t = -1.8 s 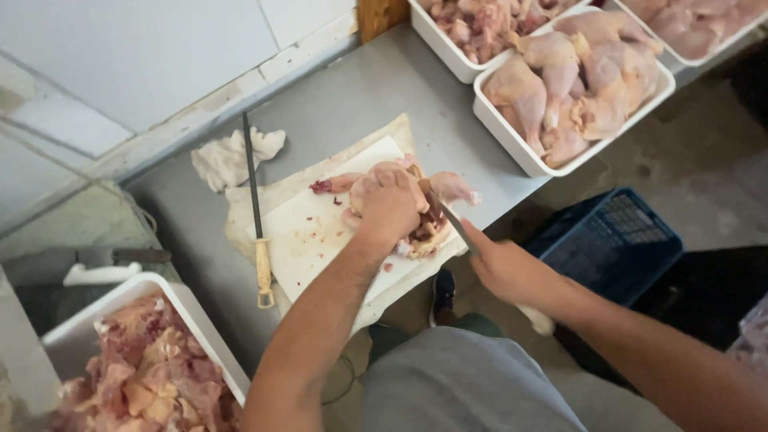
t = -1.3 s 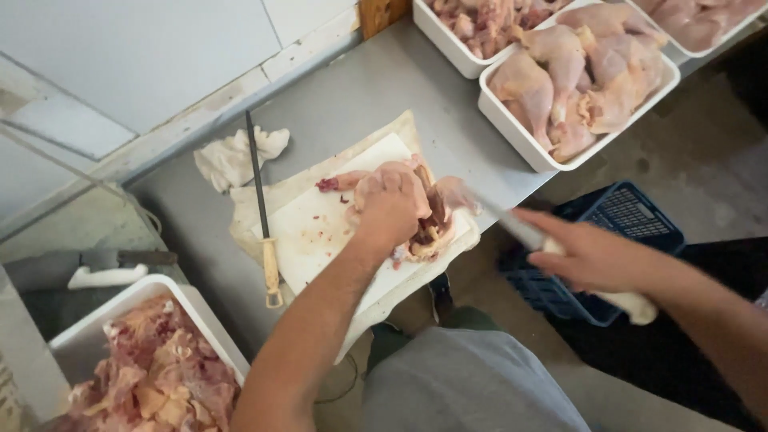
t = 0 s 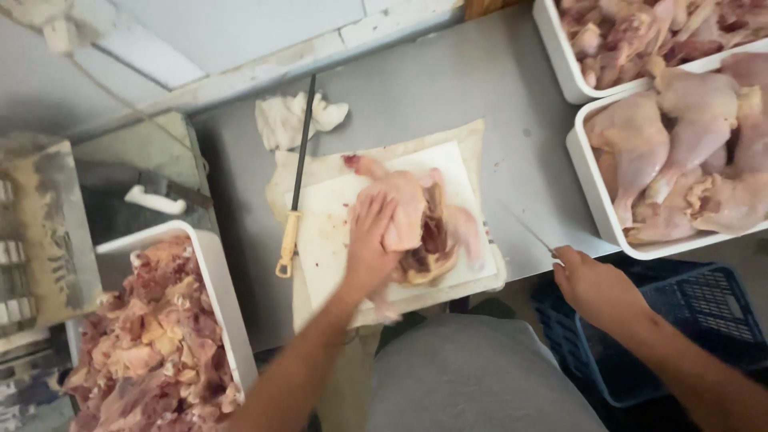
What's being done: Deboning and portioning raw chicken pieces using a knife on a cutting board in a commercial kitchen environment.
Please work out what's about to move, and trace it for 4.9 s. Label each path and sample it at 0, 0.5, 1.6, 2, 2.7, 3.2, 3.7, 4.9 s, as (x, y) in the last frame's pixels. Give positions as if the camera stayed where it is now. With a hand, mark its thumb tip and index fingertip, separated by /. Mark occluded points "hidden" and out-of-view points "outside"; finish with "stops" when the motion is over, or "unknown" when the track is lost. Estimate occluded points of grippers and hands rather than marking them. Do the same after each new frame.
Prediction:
white-handled knife: (546, 247) (516, 329) (460, 278) (440, 321) (443, 255) (491, 197) (468, 185) (468, 185)
raw chicken carcass with wings: (410, 226) (434, 223) (415, 217) (416, 221) (416, 216) (424, 225) (409, 226) (385, 219)
left hand: (407, 244)/(395, 200) (463, 230)/(459, 212) (432, 205)/(422, 209) (427, 207)/(417, 213) (415, 212)/(407, 218) (427, 234)/(416, 240) (409, 234)/(362, 215) (375, 265)/(373, 254)
right hand: (559, 273)/(561, 261) (528, 364)/(524, 335) (466, 268)/(458, 276) (440, 342)/(446, 337) (453, 291)/(458, 282) (508, 221)/(506, 203) (428, 225)/(432, 200) (400, 269)/(397, 245)

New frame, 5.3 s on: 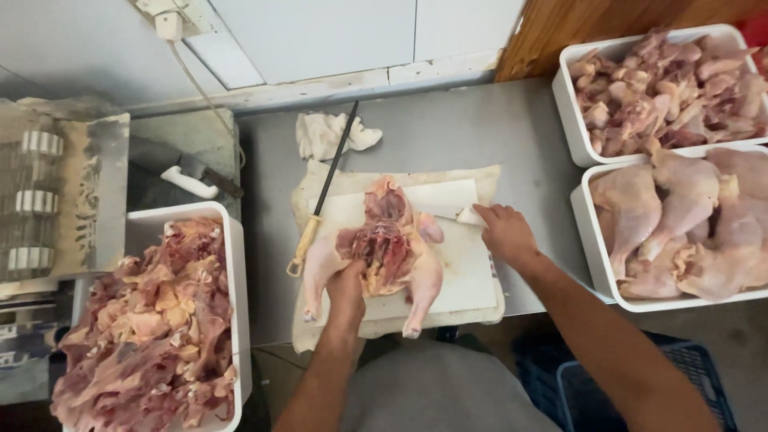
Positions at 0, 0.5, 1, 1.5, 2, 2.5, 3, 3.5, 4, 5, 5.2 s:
white-handled knife: (462, 216) (561, 260) (541, 238) (512, 234) (523, 305) (431, 272) (378, 259) (362, 247) (364, 252) (392, 265) (395, 263)
raw chicken carcass with wings: (386, 240) (420, 223) (459, 230) (453, 231) (472, 221) stops
chicken leg quarter: hidden hidden hidden hidden (314, 204) (371, 258) (358, 273) stops
chicken leg quarter: hidden hidden hidden hidden (395, 228) (404, 213) (387, 222) (385, 219) (388, 223) (384, 224) (390, 221)
left hand: (371, 266)/(365, 264) (381, 222)/(386, 215) (454, 204)/(456, 185) (442, 194)/(446, 180) (345, 213)/(340, 201) (384, 270)/(347, 243) (363, 278)/(345, 257) (362, 275)/(349, 262) (359, 274)/(346, 261) (357, 276)/(343, 259) (358, 277)/(341, 257)
right hand: (485, 231)/(477, 207) (564, 277)/(567, 260) (563, 253)/(540, 236) (529, 240)/(507, 236) (546, 324)/(528, 320) (444, 294)/(448, 284) (395, 278)/(414, 271) (375, 269)/(393, 261) (372, 267)/(391, 258) (412, 291)/(424, 269) (420, 301)/(422, 275)

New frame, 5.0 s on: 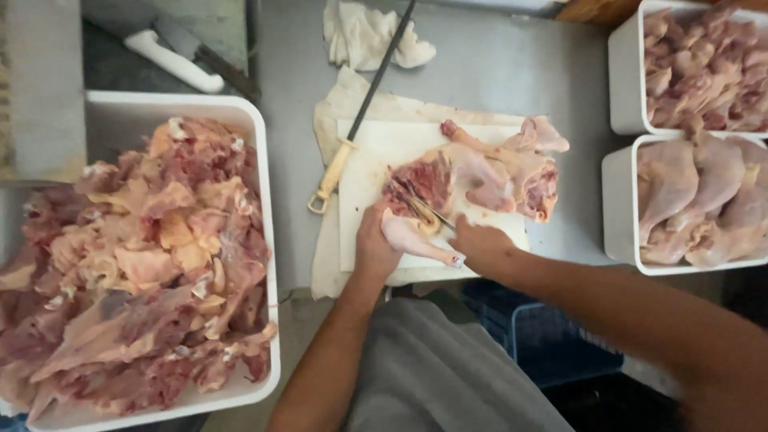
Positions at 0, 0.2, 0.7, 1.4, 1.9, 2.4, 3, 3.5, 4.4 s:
white-handled knife: (439, 217) (438, 214) (442, 227) (426, 207) (446, 214) (523, 235) (476, 268) (420, 236) (497, 264)
chicken leg quarter: (408, 226) (408, 225) (408, 231) (407, 237) (400, 236) (409, 206) (397, 205) (393, 202) (417, 210)
chicken leg quarter: (446, 170) (452, 169) (455, 170) (457, 153) stops
left hand: (404, 226)/(394, 206) (403, 228)/(391, 202) (401, 234)/(391, 204) (404, 233)/(399, 217) (389, 275)/(356, 232) (397, 221)/(405, 190) (395, 248)/(398, 240) (399, 240)/(400, 238) (352, 247)/(335, 223)
right hand: (455, 247)/(466, 225) (458, 257)/(461, 230) (464, 261)/(468, 239) (442, 233)/(451, 219) (460, 242)/(469, 228) (522, 262)/(526, 250) (485, 287)/(487, 276) (436, 255)/(441, 242) (502, 290)/(506, 276)

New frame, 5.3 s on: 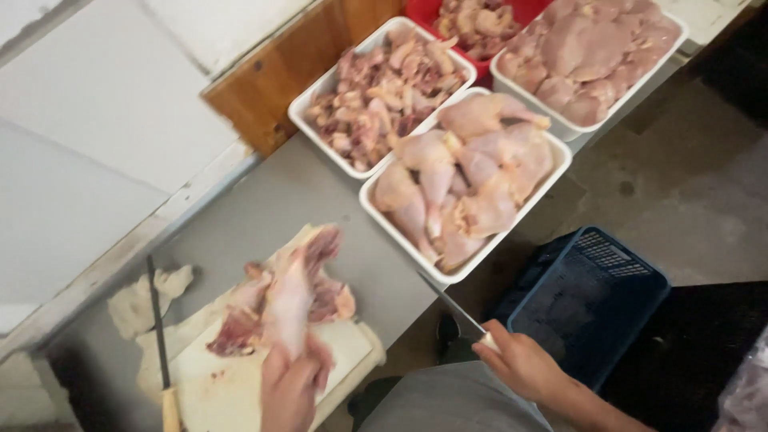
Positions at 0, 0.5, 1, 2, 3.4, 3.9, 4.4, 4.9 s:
white-handled knife: (475, 326) (580, 308) (607, 309) (502, 276) (503, 353) (593, 322) (568, 295) (540, 292)
chicken leg quarter: (294, 288) (483, 125) (504, 109) (477, 115) stops
chicken leg quarter: (240, 322) (240, 322) (240, 322) (240, 322) (352, 252) (459, 179) (459, 169) (455, 166)
left hand: (319, 363)/(324, 356) (533, 157)/(538, 158) (528, 130)/(507, 98) (219, 331)/(211, 327) (352, 213)/(368, 216) (446, 157)/(425, 152) (478, 181)/(463, 149) (469, 180)/(465, 187)
right hand: (477, 350)/(484, 343) (578, 329)/(575, 328) (604, 323)/(600, 328) (507, 300)/(509, 293) (499, 374)/(505, 365) (588, 342)/(587, 337) (568, 317)/(567, 312) (545, 313)/(543, 306)

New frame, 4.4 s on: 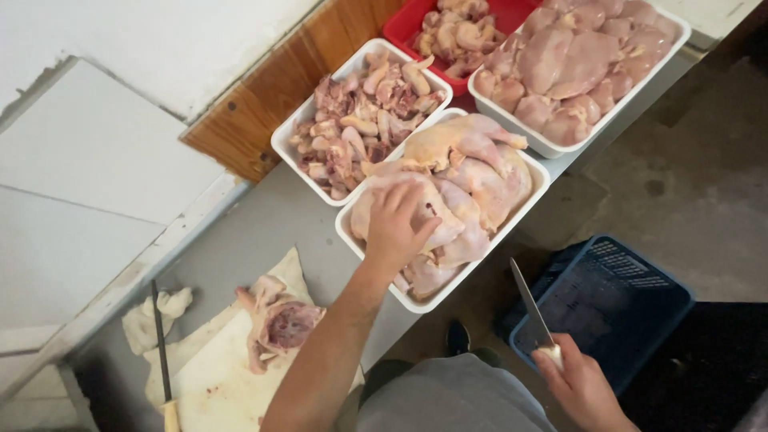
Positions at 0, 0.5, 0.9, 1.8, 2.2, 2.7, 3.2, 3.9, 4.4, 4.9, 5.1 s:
white-handled knife: (540, 330) (510, 326) (461, 309) (288, 411) (314, 401) (343, 372) (383, 354) (448, 381) (366, 349) (321, 347) (328, 339)
raw chicken carcass with wings: (282, 322) (282, 322) (282, 322) (282, 322) (282, 322) (282, 322) (282, 322) (286, 324) (255, 341) (254, 348) (240, 357)
left hand: (437, 217)/(421, 186) (428, 216)/(427, 223) (157, 395)/(155, 386) outside outside outside outside (249, 358)/(251, 356) (260, 360)/(257, 329) (270, 376)/(255, 356) (252, 383)/(247, 362)
right hand: (537, 355)/(540, 347) (512, 350)/(515, 341) (476, 339)/(475, 324) outside/(308, 424) (319, 431)/(334, 410) (348, 398)/(360, 379) (393, 386)/(397, 364) (443, 413)/(455, 395) (377, 376)/(382, 351) (336, 357)/(342, 342) (341, 345)/(349, 332)

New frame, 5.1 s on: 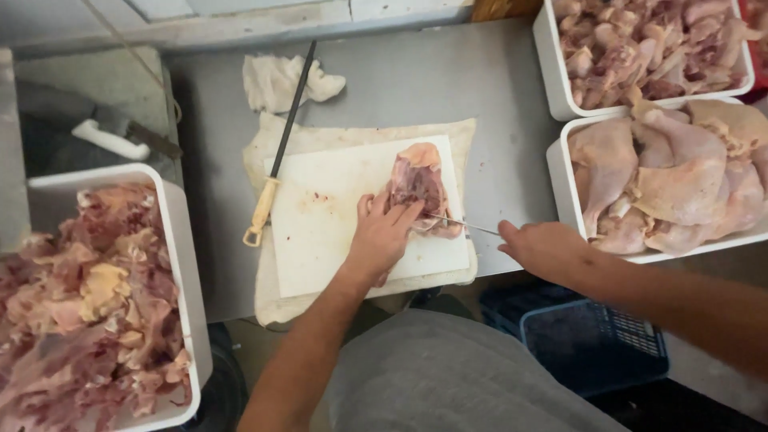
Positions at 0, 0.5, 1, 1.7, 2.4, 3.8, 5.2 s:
white-handled knife: (485, 230) (474, 235) (447, 228) (501, 242) (430, 194) (424, 214) (429, 194)
raw chicken carcass with wings: (418, 192) (412, 185) (418, 189) (407, 184) (364, 211) (369, 190) (376, 169)
left hand: (409, 223)/(423, 202) (403, 212)/(407, 212) (401, 215)/(408, 215) (402, 220)/(404, 205) (359, 226)/(318, 200) (372, 216)/(359, 209) (380, 206)/(357, 182)
right hand: (501, 244)/(512, 237) (487, 252)/(494, 243) (483, 253)/(488, 246) (514, 267)/(523, 253) (411, 218)/(428, 211) (446, 239)/(446, 234) (454, 214)/(459, 215)

